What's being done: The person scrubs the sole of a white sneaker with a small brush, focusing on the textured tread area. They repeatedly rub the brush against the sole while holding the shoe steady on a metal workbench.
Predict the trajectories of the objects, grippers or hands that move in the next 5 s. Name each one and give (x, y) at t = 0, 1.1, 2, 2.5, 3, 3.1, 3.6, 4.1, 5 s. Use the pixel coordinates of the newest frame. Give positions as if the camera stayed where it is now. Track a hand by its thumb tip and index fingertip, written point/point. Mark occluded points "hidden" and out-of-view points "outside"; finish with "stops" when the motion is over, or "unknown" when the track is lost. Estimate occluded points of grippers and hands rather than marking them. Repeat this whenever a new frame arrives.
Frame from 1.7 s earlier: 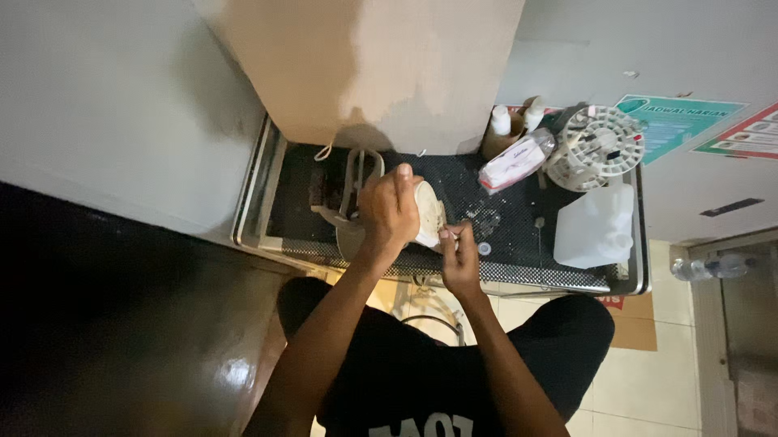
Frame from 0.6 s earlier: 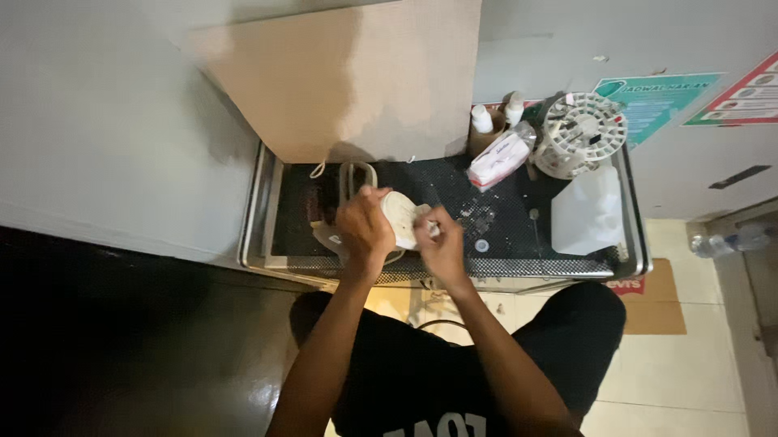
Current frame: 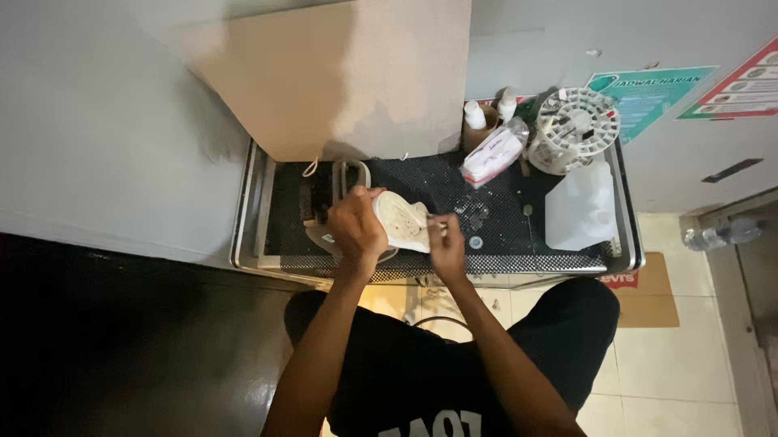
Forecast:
white shoe with cream sole: (399, 222) (396, 220) (395, 225) (396, 208) (402, 218) (397, 219) (401, 213) (408, 209) (426, 218)
small off-white scrubbing brush: (439, 227) (400, 206) (409, 205) (407, 224) (413, 198) (415, 211) (412, 205) (435, 213) (453, 185)
left hand: (358, 189)/(386, 194) (372, 189)/(393, 195) (377, 189)/(385, 201) (375, 170)/(399, 180) (396, 185)/(397, 187) (392, 189)/(395, 193) (398, 183)/(390, 171) (399, 165)/(404, 180) (426, 164)/(415, 186)
right hand: (434, 219)/(433, 220) (397, 211)/(389, 204) (393, 195)/(395, 205) (411, 224)/(412, 224) (397, 188)/(402, 195) (397, 203)/(398, 205) (401, 195)/(404, 205) (422, 208)/(424, 206) (454, 192)/(464, 180)

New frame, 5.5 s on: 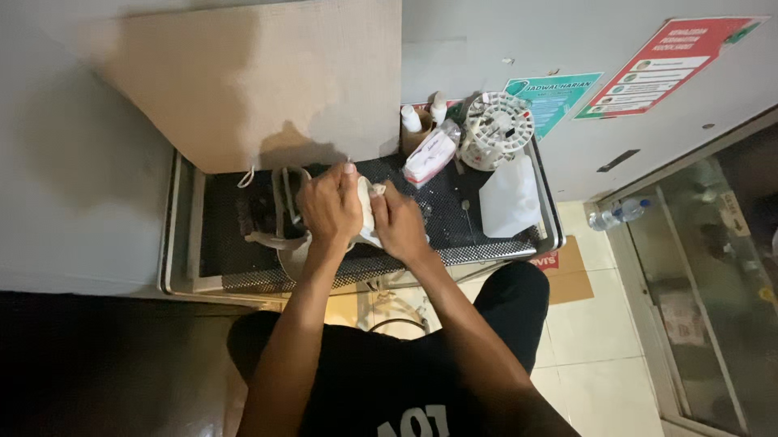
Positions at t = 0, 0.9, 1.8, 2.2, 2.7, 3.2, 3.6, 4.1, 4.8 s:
small off-white scrubbing brush: (378, 189) (378, 203) (387, 215) (383, 210) (382, 219) (380, 218) (381, 218) stops
left hand: (350, 165)/(353, 185) (342, 164)/(347, 180) (353, 169)/(351, 190) (343, 166)/(345, 185) (333, 165)/(343, 183) (330, 172)/(339, 191) (333, 174)/(342, 192) (329, 177)/(340, 195) (334, 181)/(340, 202)
right hand: (376, 193)/(378, 202) (379, 210)/(375, 186) (387, 215)/(386, 217) (380, 209)/(380, 214) (385, 221)/(381, 216) (377, 218)/(377, 222) (378, 219)/(378, 221) (386, 221)/(387, 223) (382, 223)/(381, 225)

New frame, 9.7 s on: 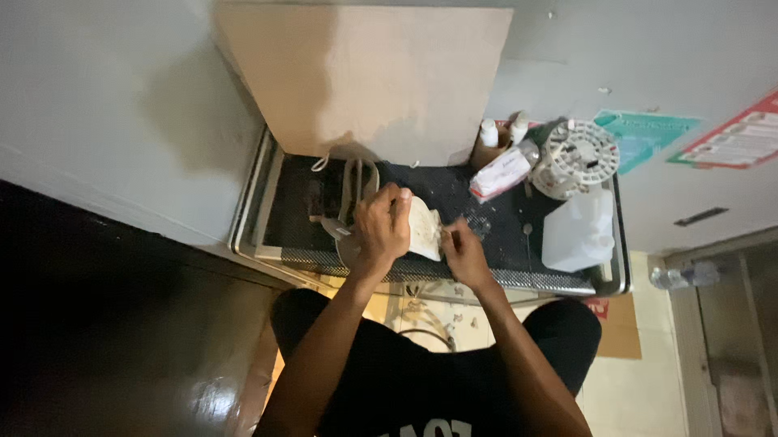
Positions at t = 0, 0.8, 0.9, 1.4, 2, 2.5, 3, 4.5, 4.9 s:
small off-white scrubbing brush: (445, 233) (446, 235) (446, 231) (444, 230) (445, 230) (438, 227) (431, 224) (440, 227) (444, 234)
left hand: (405, 188)/(403, 207) (418, 194)/(411, 207) (424, 196)/(415, 208) (412, 194)/(407, 208) (413, 192)/(406, 210) (404, 192)/(399, 209) (402, 189)/(407, 206) (427, 189)/(421, 201) (434, 193)/(423, 207)
right hand: (447, 234)/(446, 232) (443, 235)/(442, 235) (447, 234)/(445, 233) (447, 230)/(444, 230) (444, 228)/(443, 234) (438, 233)/(440, 224) (429, 230)/(432, 229) (439, 230)/(435, 228) (440, 238)/(442, 233)

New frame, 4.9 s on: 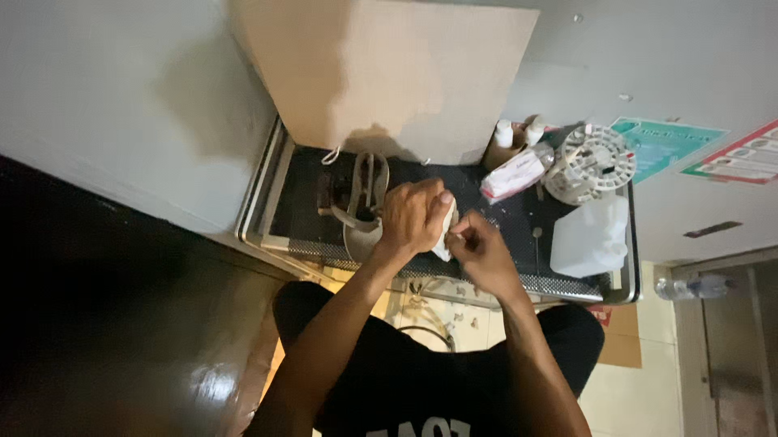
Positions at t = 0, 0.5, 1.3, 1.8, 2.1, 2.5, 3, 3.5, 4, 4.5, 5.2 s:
left hand: (449, 192)/(436, 206) (452, 192)/(438, 203) (453, 195)/(440, 207) (451, 197)/(439, 209) (449, 188)/(439, 203) (446, 190)/(441, 204) (437, 191)/(436, 204) (433, 198)/(436, 204) (435, 190)/(441, 201) (418, 186)/(430, 199) (429, 198)/(436, 201)

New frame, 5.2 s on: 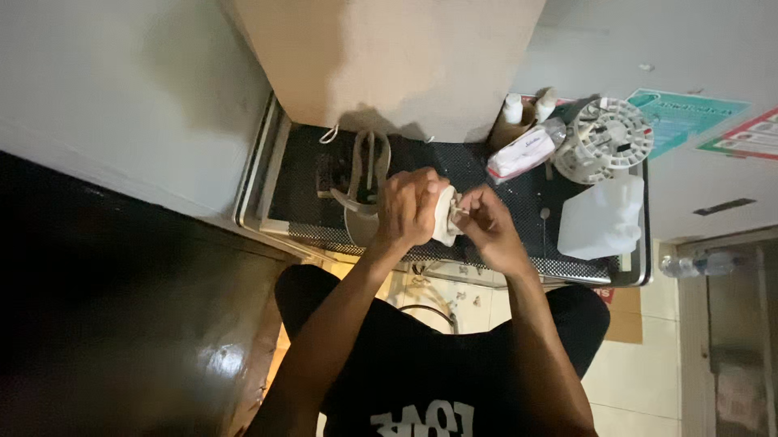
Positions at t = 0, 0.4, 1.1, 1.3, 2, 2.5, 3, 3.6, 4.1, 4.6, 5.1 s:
white shoe with cream sole: (444, 214) (443, 213) (443, 213) (440, 213) (439, 211) (441, 211) (449, 207) (452, 212) (456, 201) stops
small off-white scrubbing brush: (457, 212) (455, 206) (456, 210) (456, 209) (455, 200) (455, 200) hidden hidden (468, 194) (487, 202) (472, 200)
left hand: (434, 185)/(441, 188) (437, 175)/(445, 184) (440, 173)/(443, 187) (438, 175)/(438, 189) (429, 165)/(441, 182) (427, 165)/(441, 181) (456, 176)/(449, 178) (467, 148)/(463, 152) (461, 130)/(460, 155) (466, 137)/(461, 157) (467, 126)/(456, 155)
right hand: (456, 217)/(459, 213) (451, 211)/(456, 197) (449, 210)/(456, 202) (447, 211)/(453, 202) (450, 205)/(458, 195) (451, 203)/(462, 198) (467, 198)/(467, 202) (481, 153)/(475, 156) (471, 203)/(464, 168) (488, 205)/(493, 198) (476, 212)/(467, 211)

